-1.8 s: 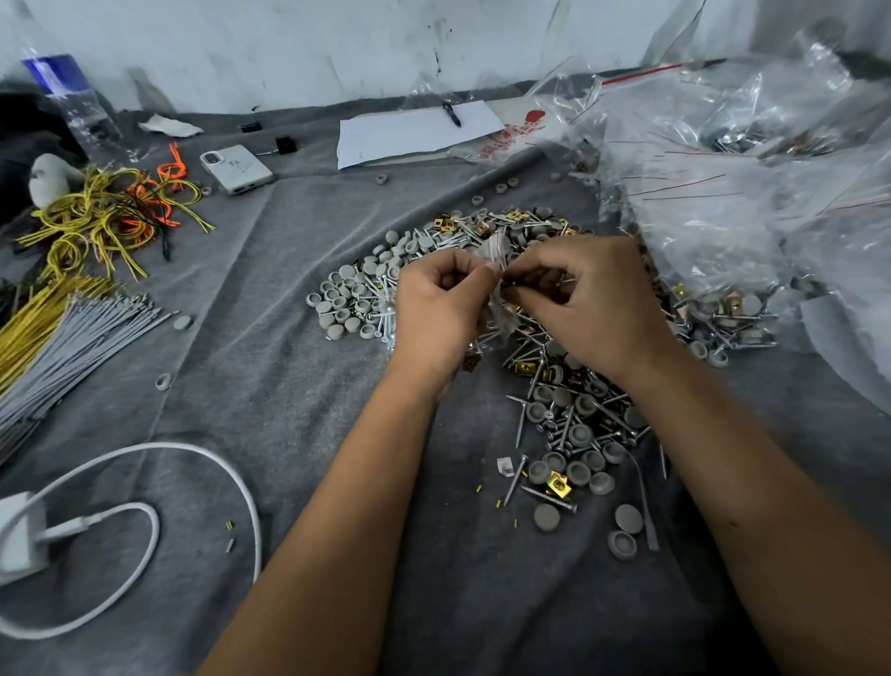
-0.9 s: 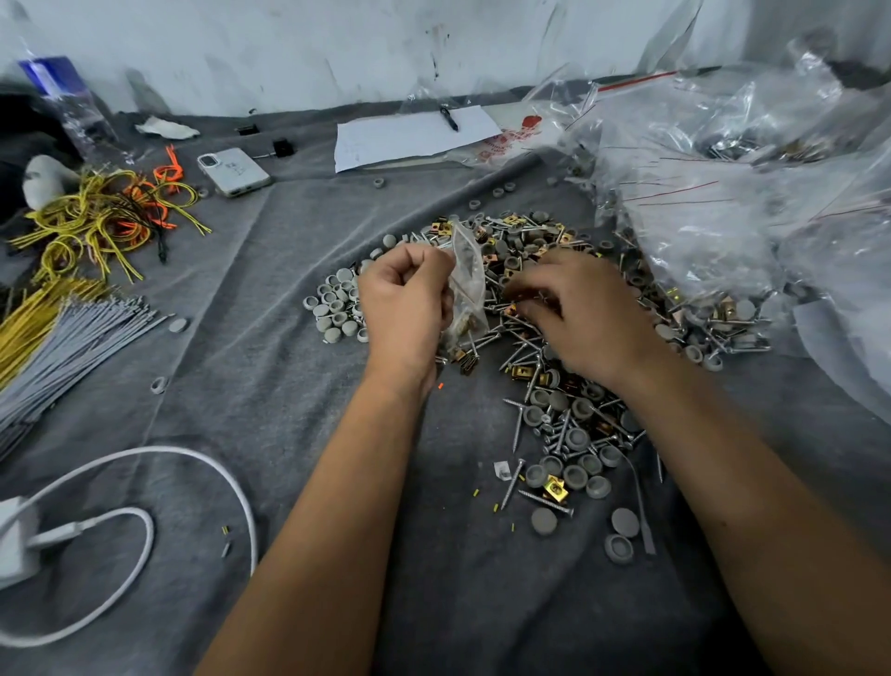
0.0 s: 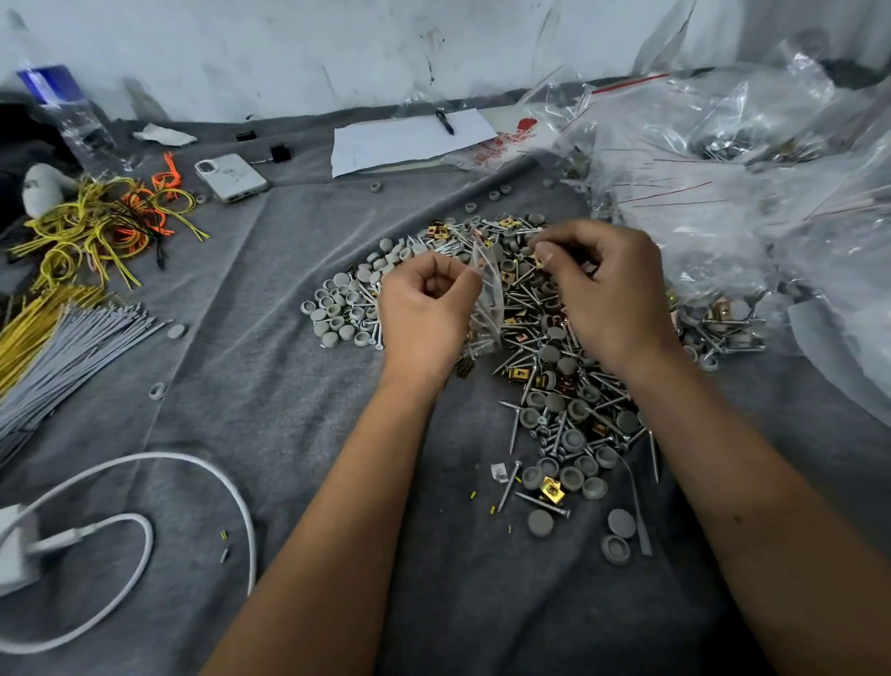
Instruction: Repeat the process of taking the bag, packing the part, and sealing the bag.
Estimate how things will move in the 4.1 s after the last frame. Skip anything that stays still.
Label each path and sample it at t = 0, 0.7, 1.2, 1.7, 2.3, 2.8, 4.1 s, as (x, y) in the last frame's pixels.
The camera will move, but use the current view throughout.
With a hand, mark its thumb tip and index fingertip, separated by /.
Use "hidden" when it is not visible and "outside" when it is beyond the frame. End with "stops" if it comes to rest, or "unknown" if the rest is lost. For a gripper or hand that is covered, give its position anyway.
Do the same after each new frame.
clear zip bag of screws and caps: (484, 300) (493, 302) (487, 301) (465, 292) (467, 295) (467, 293) (491, 305)
left hand: (473, 275)/(472, 286) (488, 275)/(486, 291) (480, 273)/(477, 287) (447, 270)/(448, 281) (451, 270)/(449, 281) (452, 266)/(454, 282) (478, 272)/(476, 286)
right hand: (540, 244)/(534, 229) (503, 275)/(513, 269) (526, 253)/(529, 246) (502, 327)/(509, 320) (490, 358)/(511, 349) (489, 359)/(506, 341) (510, 296)/(513, 287)

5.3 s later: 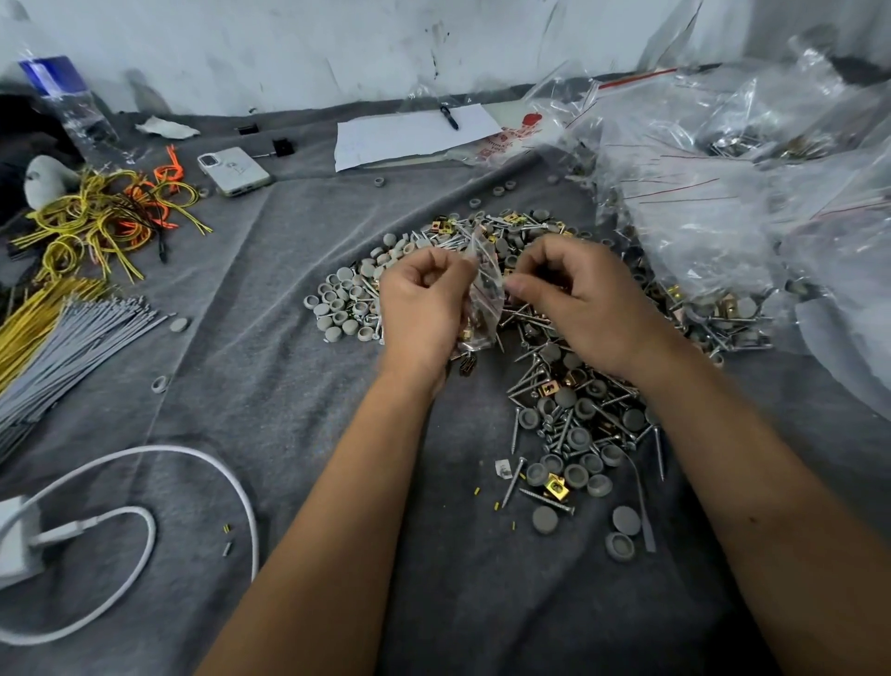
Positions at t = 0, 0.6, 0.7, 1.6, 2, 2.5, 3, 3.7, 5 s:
clear zip bag of screws and caps: (482, 295) (499, 301) (499, 302) (480, 289) (488, 297) (496, 310) (497, 306) (476, 281) (514, 303)
left hand: (467, 265)/(471, 278) (492, 269)/(490, 286) (492, 269)/(492, 285) (452, 260)/(460, 275) (467, 283)/(475, 270) (476, 284)/(491, 276) (476, 280)/(478, 256) (464, 249)/(451, 236) (524, 296)/(542, 305)
right hand: (503, 280)/(512, 286) (516, 301)/(506, 280) (512, 308)/(504, 287) (541, 314)/(555, 306) (537, 322)/(536, 316) (515, 274)/(508, 260) (517, 282)/(522, 274) (487, 298)/(497, 284) (556, 228)/(557, 214)

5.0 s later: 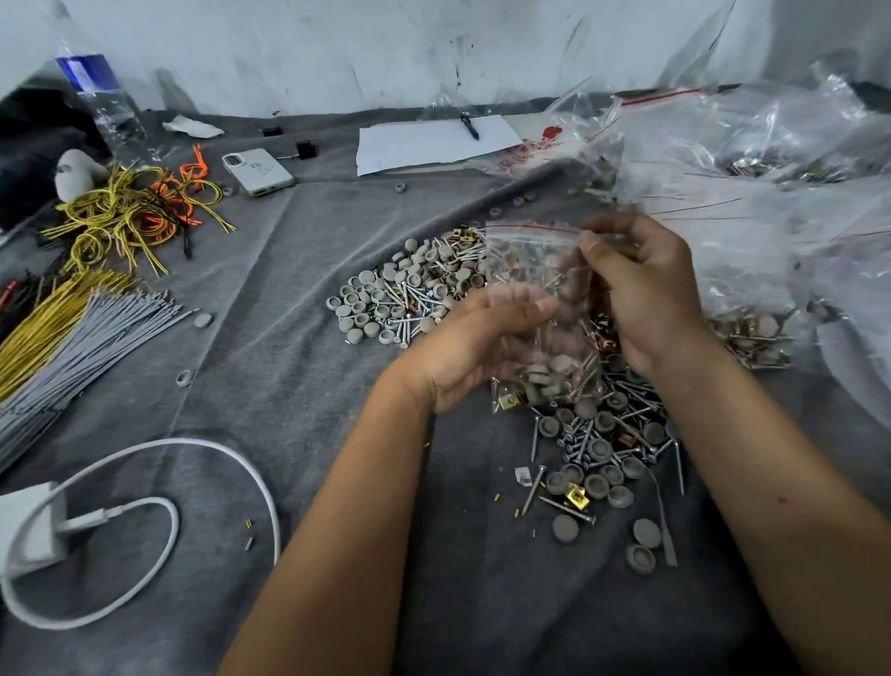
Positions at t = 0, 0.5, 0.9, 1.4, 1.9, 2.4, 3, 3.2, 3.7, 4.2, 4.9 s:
clear zip bag of screws and caps: (537, 314) (544, 326) (541, 327) (544, 342) (544, 333) (554, 329) (552, 336) (549, 336) (550, 341) (544, 328) (547, 341)
left hand: (550, 307)/(566, 317) (517, 267)/(523, 262) (525, 277)/(522, 279) (530, 288)/(527, 290) (516, 276)/(514, 286) (502, 270)/(500, 278) (520, 272)/(525, 275) (519, 276)/(515, 283) (528, 276)/(530, 278) (515, 271)/(510, 269) (527, 283)/(523, 294)
right hand: (582, 241)/(583, 228) (580, 242)/(584, 223) (559, 254)/(560, 263) (542, 270)/(539, 277) (568, 248)/(563, 255) (563, 255)/(554, 269) (551, 264)/(547, 266) (545, 272)/(540, 272) (540, 275)/(538, 277) (556, 265)/(554, 268) (544, 265)/(542, 267)

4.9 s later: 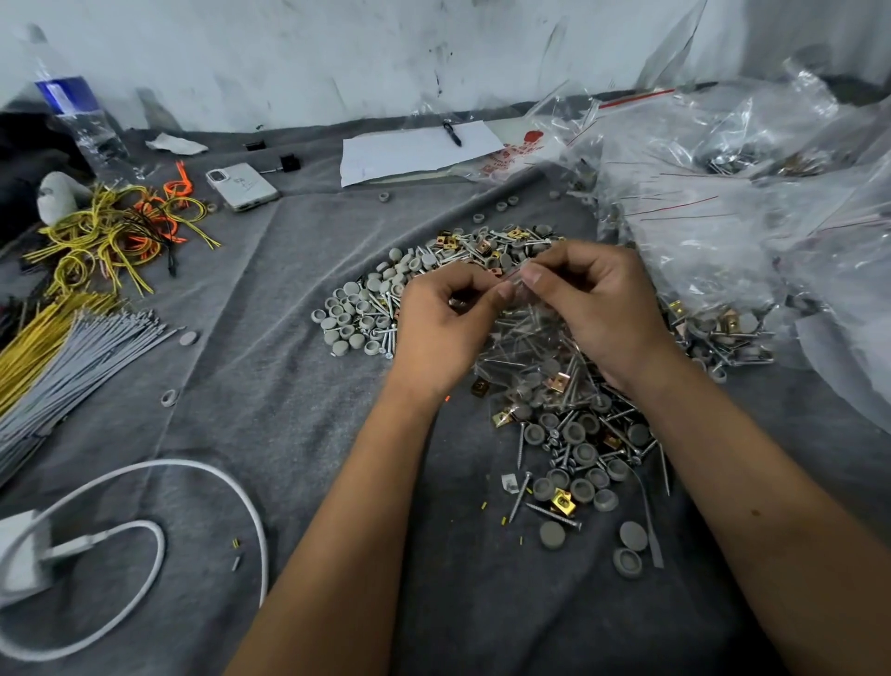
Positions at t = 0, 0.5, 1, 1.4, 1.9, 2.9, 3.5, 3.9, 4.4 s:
left hand: (507, 288)/(504, 300) (506, 290)/(501, 304) (503, 296)/(502, 298) (493, 293)/(494, 297) (490, 288)/(488, 290) (494, 284)/(493, 284) (503, 287)/(500, 288) (508, 290)/(505, 291) (507, 292)/(504, 297)
right hand: (523, 270)/(520, 272) (523, 268)/(520, 272) (536, 259)/(532, 264) (551, 253)/(546, 258) (560, 250)/(556, 253) (559, 250)/(554, 253) (533, 270)/(526, 272) (521, 282)/(517, 278) (514, 289)/(512, 287)

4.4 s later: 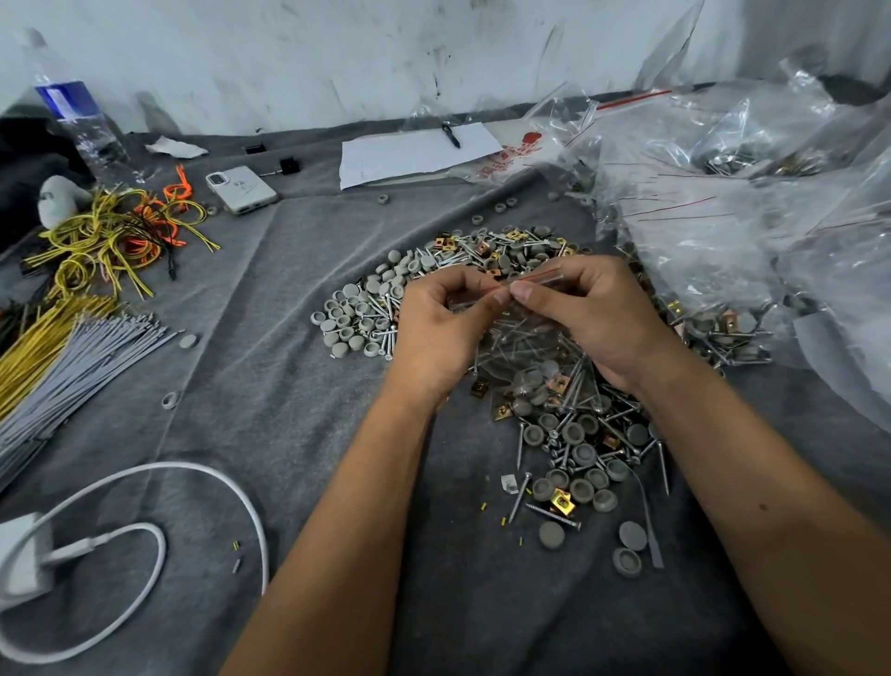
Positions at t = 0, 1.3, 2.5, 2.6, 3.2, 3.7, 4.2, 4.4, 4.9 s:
clear zip bag of screws and caps: (529, 347) (531, 346) (513, 349) (514, 352) (513, 340) (503, 300) (732, 290) (725, 287) (710, 280)
left hand: (505, 293)/(503, 298) (499, 294)/(498, 295) (497, 302)/(492, 306) (502, 304)/(499, 309) (496, 280)/(493, 285) (433, 245)/(456, 261) (678, 237)/(641, 212) (723, 266)/(729, 254) (873, 323)/(882, 305)
right hand: (512, 290)/(510, 288) (516, 291)/(519, 286) (530, 269)/(526, 267) (523, 270)/(519, 268) (541, 257)/(539, 266) (529, 271)/(518, 283) (730, 185)/(738, 214) (719, 244)/(750, 237) (876, 336)/outside

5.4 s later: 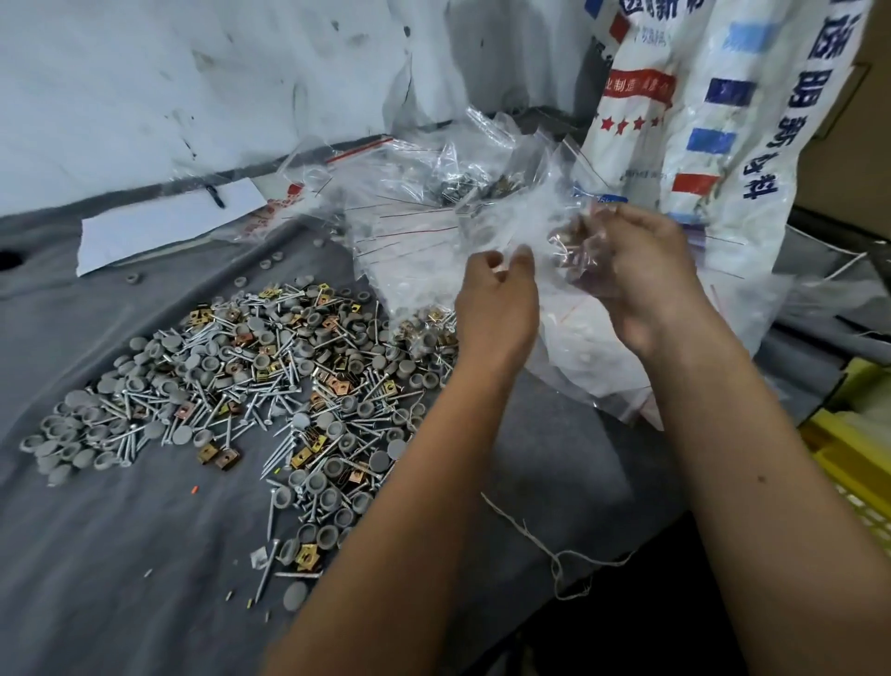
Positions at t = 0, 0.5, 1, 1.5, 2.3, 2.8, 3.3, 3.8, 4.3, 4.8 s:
empty clear zip bag: (560, 248) (338, 307) (184, 314) (204, 339) (203, 337) (216, 342) (221, 336) (200, 340) (200, 349) (195, 350)
left hand: (522, 248)/(509, 260) (281, 303)/(287, 295) (111, 341)/(82, 343) (260, 362)/(253, 352) (251, 366)/(237, 351) (236, 357)/(232, 353) (236, 351)/(226, 356) (259, 351)/(240, 371) (236, 368)/(225, 393) (235, 371)/(223, 390)
right hand: (582, 211)/(575, 224) (403, 236)/(387, 287) (243, 315)/(286, 284) (226, 334)/(254, 361) (245, 343)/(245, 376) (235, 373)/(227, 372) (283, 340)/(282, 360) (270, 356)/(264, 372) (247, 356)/(256, 356) (257, 364)/(259, 363)

